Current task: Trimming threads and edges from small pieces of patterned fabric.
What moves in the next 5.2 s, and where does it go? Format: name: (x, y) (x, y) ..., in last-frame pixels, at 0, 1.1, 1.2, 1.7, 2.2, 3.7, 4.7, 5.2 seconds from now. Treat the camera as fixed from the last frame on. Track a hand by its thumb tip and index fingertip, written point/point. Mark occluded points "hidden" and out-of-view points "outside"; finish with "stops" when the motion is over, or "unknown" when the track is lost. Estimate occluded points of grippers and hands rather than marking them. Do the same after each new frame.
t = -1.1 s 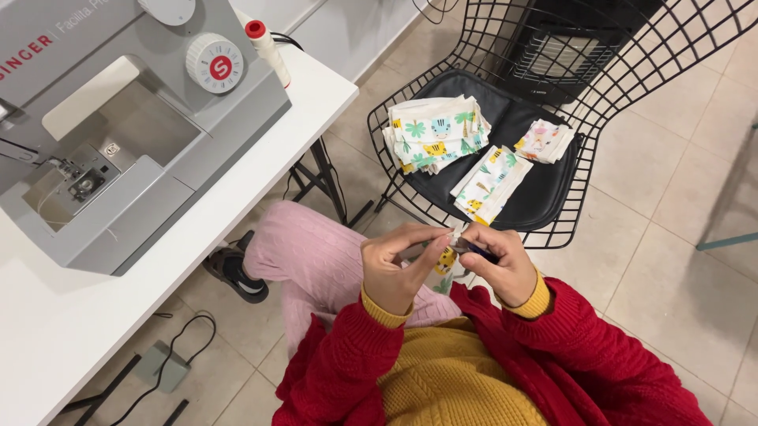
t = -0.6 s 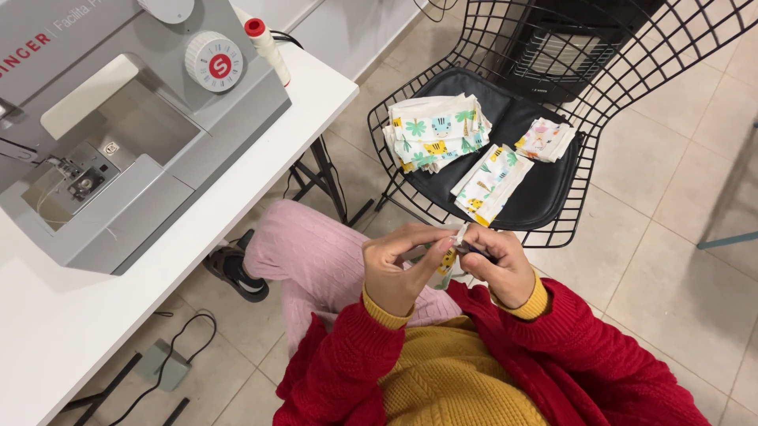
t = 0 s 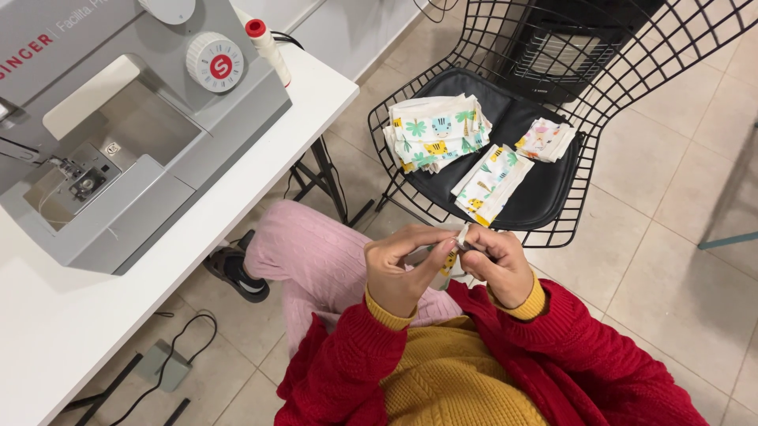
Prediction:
white animal-print fabric piece: (448, 260) (431, 252) (431, 240) (447, 247) (453, 247) (448, 231) (455, 232) (460, 231)
small dark thread snips: (476, 248) (495, 228) (507, 211) (471, 223) (480, 217) (447, 244) hidden hidden
left hand: (447, 243)/(451, 232) (383, 223)/(389, 217) (370, 218)/(376, 211) (444, 239)/(437, 203) (442, 237)/(434, 219) (430, 234)/(439, 223) (442, 237)/(450, 224) (440, 234)/(450, 226)
right hand: (467, 253)/(462, 260) (470, 244)/(472, 241) (481, 228)/(482, 227) (448, 233)/(446, 222) (461, 229)/(460, 219) (449, 252)/(441, 254) (463, 247)/(445, 253) (464, 251)/(444, 256)

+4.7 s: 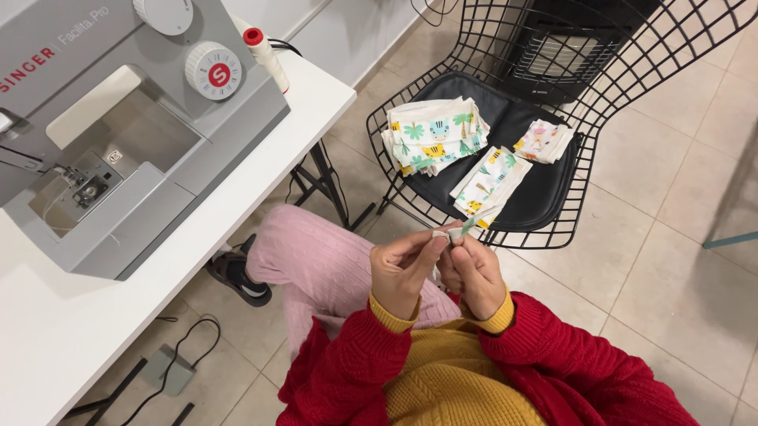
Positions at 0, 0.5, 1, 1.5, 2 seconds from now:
right hand: (461, 250)/(444, 256) (463, 254)/(443, 259) (468, 249)/(452, 263) (469, 256)/(455, 253) (460, 230)/(453, 217)

